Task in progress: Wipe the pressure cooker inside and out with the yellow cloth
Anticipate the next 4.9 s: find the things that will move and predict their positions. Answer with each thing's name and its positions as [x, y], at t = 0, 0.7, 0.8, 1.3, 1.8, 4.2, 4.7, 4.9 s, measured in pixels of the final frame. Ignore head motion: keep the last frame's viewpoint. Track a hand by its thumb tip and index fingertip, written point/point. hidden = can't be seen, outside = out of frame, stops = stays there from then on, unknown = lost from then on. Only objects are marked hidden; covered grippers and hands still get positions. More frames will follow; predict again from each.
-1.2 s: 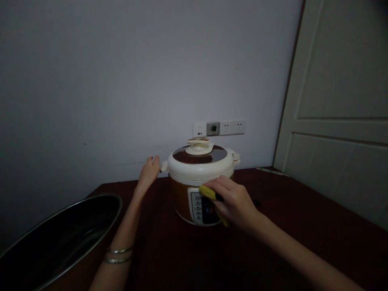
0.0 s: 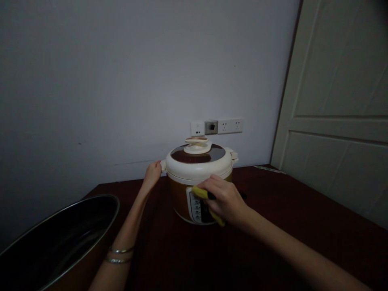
yellow cloth: [204, 196] [241, 244] [240, 254] [248, 241] stops
white and brown pressure cooker: [199, 181] [198, 180] [199, 181] [199, 179] [200, 178] hidden [209, 191] [209, 190]
right hand: [209, 194]/[197, 192] [244, 246]/[234, 240] [238, 254]/[232, 246] [245, 205]/[237, 200] [233, 151]/[230, 158] unknown

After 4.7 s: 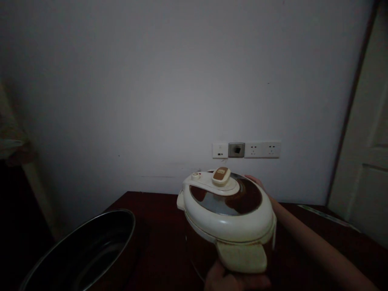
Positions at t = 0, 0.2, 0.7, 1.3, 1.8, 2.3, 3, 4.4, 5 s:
yellow cloth: outside outside outside outside [328, 269] [245, 181] [241, 203] [215, 187] [196, 178]

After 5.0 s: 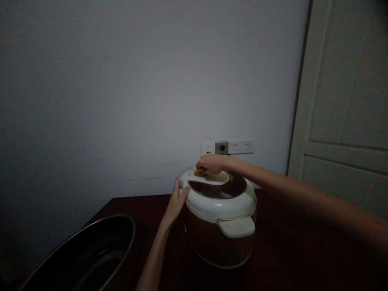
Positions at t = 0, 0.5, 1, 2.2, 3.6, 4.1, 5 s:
yellow cloth: [199, 171] [200, 167] [198, 172] [197, 172] [227, 171] [230, 160] [209, 162]
left hand: [186, 186]/[179, 178] [195, 199]/[181, 177] [202, 207]/[186, 181] unknown
right hand: [201, 176]/[201, 175] [202, 167]/[197, 166] [201, 175]/[199, 174] [199, 175]/[198, 174] [224, 173]/[224, 176] [227, 158]/[224, 157] [210, 158]/[210, 161]

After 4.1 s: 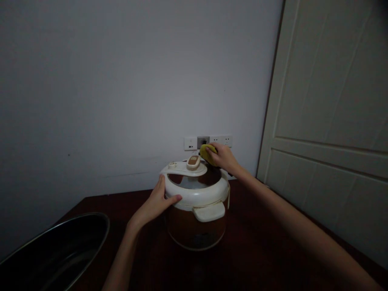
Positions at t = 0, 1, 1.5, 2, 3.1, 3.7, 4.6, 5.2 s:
yellow cloth: [208, 153] [189, 156] [169, 146] hidden [225, 176] [174, 191] [220, 208] [229, 205]
left hand: [179, 195]/[168, 171] [180, 196]/[166, 174] [161, 181]/[161, 174] [160, 186]/[163, 194] [164, 184]/[164, 184] [162, 187]/[165, 186] [153, 183]/[152, 176] [181, 216]/[193, 204]
right hand: [205, 151]/[203, 151] [189, 151]/[190, 155] [170, 147]/[169, 147] [156, 172]/[156, 172] [229, 182]/[223, 175] [164, 214]/[165, 214] [220, 216]/[212, 209] [230, 212]/[220, 206]

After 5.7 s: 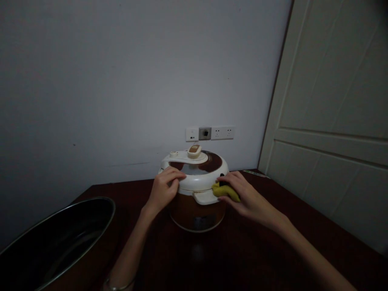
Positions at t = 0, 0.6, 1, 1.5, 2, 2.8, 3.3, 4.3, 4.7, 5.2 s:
yellow cloth: [225, 191] [217, 194] [219, 195] [214, 198] [208, 203] [232, 191] [231, 202] [143, 199] [156, 190] [176, 203]
left hand: [176, 179]/[187, 179] [177, 176]/[187, 180] [177, 176]/[186, 181] [181, 179]/[191, 176] [182, 181]/[193, 177] [183, 185]/[191, 177] [181, 184]/[190, 175] [144, 191]/[138, 190] [155, 184]/[147, 174] [183, 212]/[187, 196]
right hand: [222, 197]/[216, 181] [214, 196]/[207, 192] [220, 199]/[210, 195] [217, 210]/[212, 209] [207, 218]/[205, 220] [231, 186]/[230, 180] [231, 195]/[229, 191] [210, 247]/[203, 243] [209, 254]/[204, 247] [210, 253]/[204, 247]

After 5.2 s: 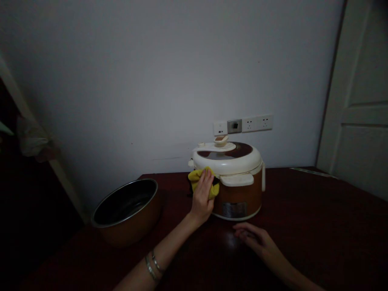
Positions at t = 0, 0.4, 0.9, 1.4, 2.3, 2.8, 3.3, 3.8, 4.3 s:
yellow cloth: [203, 183] [208, 186] [208, 186] [187, 170] [303, 201] [266, 194] [257, 198] [247, 203] [224, 211]
left hand: [210, 192]/[212, 176] [217, 198]/[219, 181] [217, 198]/[219, 181] [184, 164]/[180, 158] [231, 189]/[239, 183] [231, 191]/[239, 183] [220, 194]/[239, 183] [211, 185]/[227, 183] [184, 162]/[184, 154]
right hand: [239, 235]/[233, 230] [240, 236]/[233, 230] [240, 237]/[233, 232] [239, 231]/[229, 221] [297, 191]/[302, 190] [262, 191]/[264, 182] unknown

